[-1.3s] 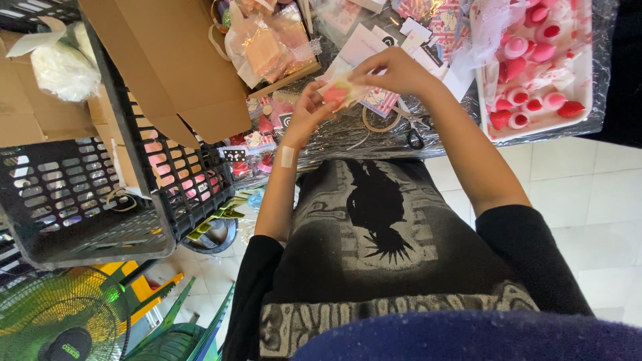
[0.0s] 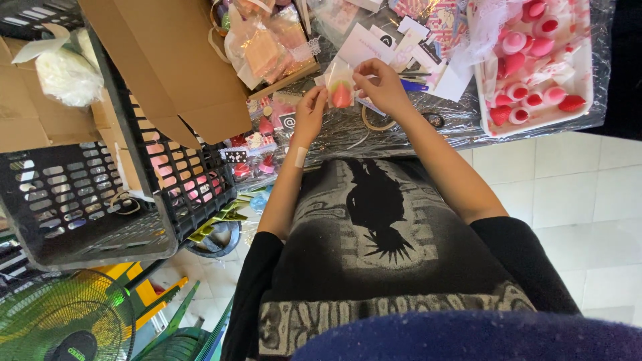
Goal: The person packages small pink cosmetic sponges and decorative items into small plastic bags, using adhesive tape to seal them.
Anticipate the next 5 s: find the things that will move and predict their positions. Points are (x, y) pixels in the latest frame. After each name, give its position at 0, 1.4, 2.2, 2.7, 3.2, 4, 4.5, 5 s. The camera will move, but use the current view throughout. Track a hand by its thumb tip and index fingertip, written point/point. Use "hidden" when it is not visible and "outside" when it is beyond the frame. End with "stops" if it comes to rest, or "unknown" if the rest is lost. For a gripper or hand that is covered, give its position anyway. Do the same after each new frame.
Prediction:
small clear bag with pink strawberry-shaped item: (341, 90) (349, 95) (347, 97) (345, 99) (345, 97) (347, 114) stops
small card with green and pink picture: (341, 84) (349, 89) (347, 91) (345, 92) (345, 90) (357, 108) (404, 54) (419, 82)
left hand: (326, 92)/(330, 91) (335, 86)/(337, 77) (332, 84)/(335, 81) (330, 86)/(333, 83) (331, 87)/(335, 86) (354, 119)/(349, 96) (351, 129)/(345, 112) (348, 124)/(343, 98)
right hand: (356, 77)/(358, 72) (360, 83)/(357, 81) (360, 85)/(358, 84) (358, 86)/(358, 82) (360, 81)/(359, 75) (365, 107)/(366, 102) (422, 48)/(422, 45) (428, 44)/(432, 36)

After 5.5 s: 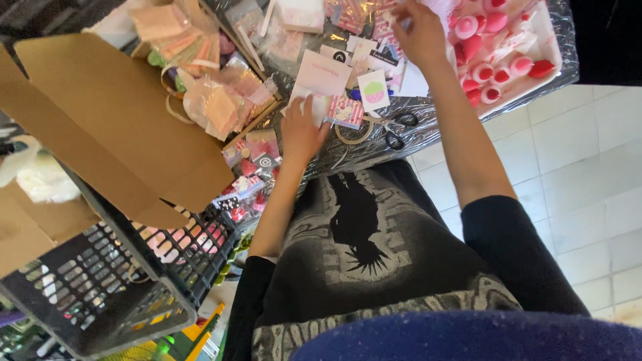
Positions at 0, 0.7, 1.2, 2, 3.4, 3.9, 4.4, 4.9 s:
small card with green and pink picture: (373, 90) (363, 75) (364, 70) (364, 61) hidden hidden hidden hidden
large pale pink card with lettering: (323, 73) (306, 76) (299, 57) (292, 49) (275, 43) stops
large white card with dark edge: hidden hidden hidden hidden hidden (339, 61) (363, 63) (331, 50)
left hand: (329, 129)/(308, 96) (311, 95)/(314, 93) (288, 73)/(295, 67) (284, 68)/(289, 53) (314, 116)/(305, 116) (319, 114)/(313, 113) (310, 122)/(305, 118) (295, 132)/(289, 126)
right hand: (393, 25)/(396, 13) (359, 87)/(360, 71) (354, 76)/(350, 67) (368, 32)/(373, 25) (339, 80)/(341, 71) (371, 53)/(374, 42) (391, 41)/(390, 30) (340, 107)/(337, 84)

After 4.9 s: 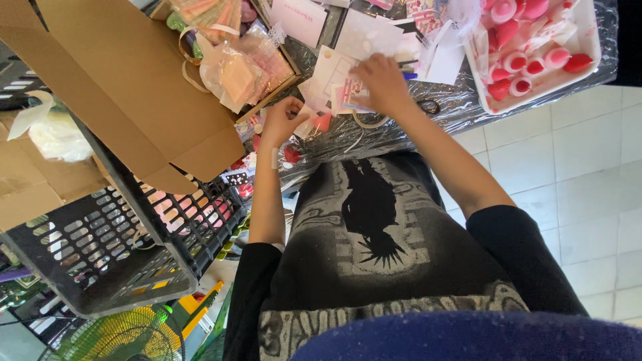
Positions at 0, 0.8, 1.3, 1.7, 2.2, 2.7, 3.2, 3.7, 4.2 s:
small clear bag with pink strawberry-shaped item: (321, 121) (320, 119) (319, 115) (319, 112) (315, 112) (316, 109) (320, 109) (318, 107) (329, 104)
large white card with dark edge: (366, 36) (366, 36) (366, 36) (366, 36) (366, 36) (366, 36) (366, 36) (380, 11) (373, 45)
pink striped cartoon card: (352, 92) (360, 96) (367, 98) stops
left hand: (307, 116)/(301, 109) (323, 69)/(318, 44) (327, 109)/(319, 88) (328, 108)/(313, 83) (324, 109)/(306, 84) (327, 108)/(316, 86) (330, 106)/(318, 99) (321, 100)/(308, 97) (341, 115)/(322, 89)
right hand: (355, 92)/(354, 67) (348, 92)/(350, 75) (355, 65)/(355, 62) (372, 43)/(359, 18) (384, 20)/(386, 12) (313, 43)/(308, 29) (363, 57)/(361, 32) (384, 42)/(382, 25) (377, 53)/(371, 26)

